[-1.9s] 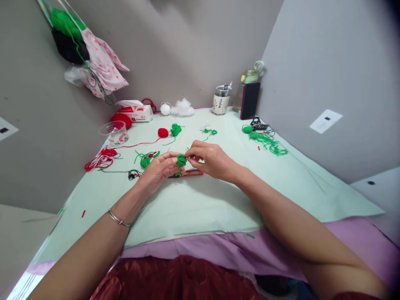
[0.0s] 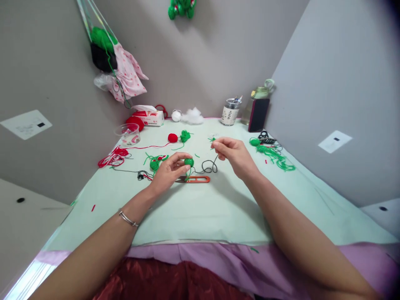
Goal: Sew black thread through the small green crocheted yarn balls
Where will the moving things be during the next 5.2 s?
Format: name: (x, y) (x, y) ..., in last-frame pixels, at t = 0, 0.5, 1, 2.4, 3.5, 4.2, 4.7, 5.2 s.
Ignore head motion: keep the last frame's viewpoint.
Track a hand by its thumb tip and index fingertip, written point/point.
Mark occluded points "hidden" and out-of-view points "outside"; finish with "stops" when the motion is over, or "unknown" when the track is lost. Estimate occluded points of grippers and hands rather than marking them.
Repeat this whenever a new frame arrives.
small green crocheted ball: (189, 163) (184, 160) (185, 157) (185, 158) (166, 156) (184, 159) stops
black thread with needle: (209, 166) (204, 167) (203, 168) (197, 170) (245, 138) (202, 172) (200, 174) (198, 174)
left hand: (191, 167)/(192, 159) (187, 165)/(186, 155) (183, 159)/(187, 152) (184, 161)/(184, 155) (172, 162)/(172, 155) (183, 164)/(188, 154) (185, 165)/(189, 155) (187, 168)/(190, 157)
right hand: (213, 142)/(213, 147) (198, 158)/(196, 159) (199, 156)/(196, 158) (192, 164)/(192, 167) (354, 104)/(327, 123) (203, 157)/(198, 158) (201, 160)/(195, 164) (199, 162)/(196, 167)

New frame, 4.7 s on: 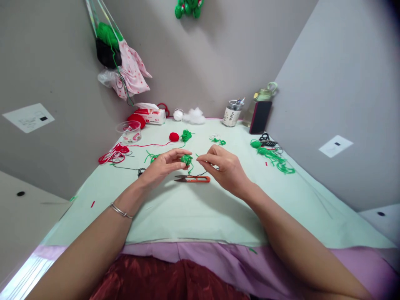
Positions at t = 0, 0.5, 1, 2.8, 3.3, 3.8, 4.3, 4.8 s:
small green crocheted ball: (186, 161) (186, 161) (186, 162) (187, 166) (176, 154) (182, 156) (185, 160) (185, 161)
left hand: (187, 164)/(191, 154) (189, 167)/(192, 157) (189, 167)/(192, 157) (191, 168)/(193, 160) (175, 157)/(180, 152) (184, 160)/(184, 153) (189, 166)/(188, 155) (192, 168)/(190, 158)
right hand: (202, 160)/(197, 163) (201, 162)/(198, 166) (202, 163)/(198, 166) (220, 139)/(215, 146) unknown

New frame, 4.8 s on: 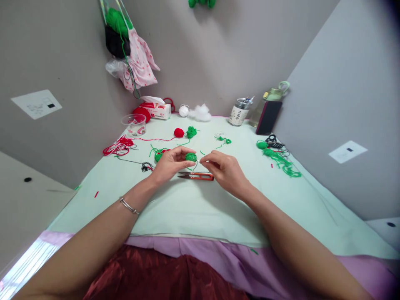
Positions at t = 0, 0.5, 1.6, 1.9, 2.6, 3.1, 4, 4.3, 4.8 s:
small green crocheted ball: (191, 157) (193, 160) (195, 158) (194, 157) (199, 169) (202, 170) (191, 167) stops
black thread with needle: (203, 172) (206, 174) (204, 170) (200, 169) (201, 180) (222, 177) (231, 154) (218, 166) (221, 150)
left hand: (198, 165)/(195, 155) (200, 167)/(197, 156) (200, 164)/(198, 155) (199, 161)/(196, 155) (204, 174)/(203, 171) (206, 170)/(205, 174) (196, 158)/(194, 175) (195, 155)/(193, 171) (194, 156)/(190, 172)
right hand: (205, 163)/(200, 166) (201, 165)/(203, 167) (199, 162)/(202, 161) (199, 162)/(202, 156) (201, 166)/(201, 169) (215, 149)/(213, 156) (275, 124)/(286, 134) (226, 139)/(225, 142) (234, 145)/(229, 150)

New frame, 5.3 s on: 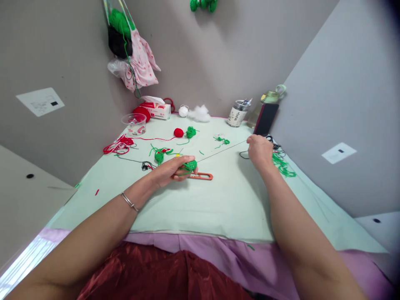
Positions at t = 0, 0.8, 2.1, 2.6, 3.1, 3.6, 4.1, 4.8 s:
small green crocheted ball: (191, 166) (196, 168) (188, 154) (196, 163) (199, 163) (203, 174) (196, 161) (200, 165)
black thread with needle: (228, 148) (212, 165) (218, 161) (205, 160) (206, 161) (206, 163) (208, 169) (208, 169)
orange thread snips: (198, 177) (198, 177) (215, 151) (211, 150) (218, 149) (219, 150) (220, 155) (210, 164)
left hand: (196, 157)/(195, 174) (200, 161)/(194, 174) (189, 147)/(195, 154) (195, 155)/(198, 155) (197, 164)/(200, 160) (206, 177)/(204, 170) (199, 167)/(199, 157) (203, 173)/(204, 156)
right hand: (251, 141)/(246, 142) (208, 156)/(206, 164) (216, 152)/(217, 160) (203, 156)/(196, 154) (209, 151)/(209, 161) (208, 147)/(216, 157) (222, 150)/(215, 167) (208, 159)/(208, 173)

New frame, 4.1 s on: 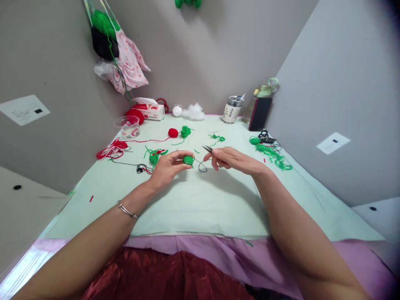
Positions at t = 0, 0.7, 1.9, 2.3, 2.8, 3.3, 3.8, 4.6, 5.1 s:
small green crocheted ball: (188, 161) (193, 165) (194, 167) (190, 166) (199, 191) stops
black thread with needle: (202, 167) (202, 168) (202, 164) (218, 161) (216, 162) (208, 159) (207, 143) (214, 136) (218, 137)
orange thread snips: (213, 152) (205, 162) (209, 160) (225, 186) stops
left hand: (193, 167)/(193, 156) (197, 172)/(198, 155) (197, 174)/(199, 152) (192, 172)/(191, 147) (188, 157)/(191, 154) (153, 134)/(150, 131) (138, 132)/(135, 127) (141, 137)/(143, 139) (142, 136)/(143, 139)
right hand: (214, 148)/(209, 165) (201, 158)/(203, 171) (209, 158)/(206, 167) (228, 147)/(226, 150) (228, 148)/(226, 150) (254, 127)/(257, 131) (288, 124)/(281, 126) (307, 128)/(302, 129) (305, 128)/(300, 129)

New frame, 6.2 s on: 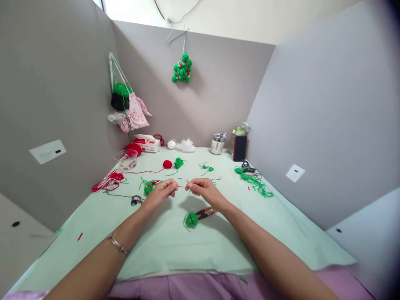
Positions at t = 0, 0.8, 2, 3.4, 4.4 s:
black thread with needle: (183, 187) (179, 189) (193, 192) (193, 191) (190, 196)
left hand: (180, 183)/(177, 191) (180, 183)/(181, 183) (184, 189)/(181, 195) (184, 191)/(181, 192) (184, 193)/(179, 194)
right hand: (188, 185)/(187, 192) (181, 195)/(178, 198) (191, 180)/(191, 185) (191, 181)/(190, 187) (187, 188)/(186, 193)

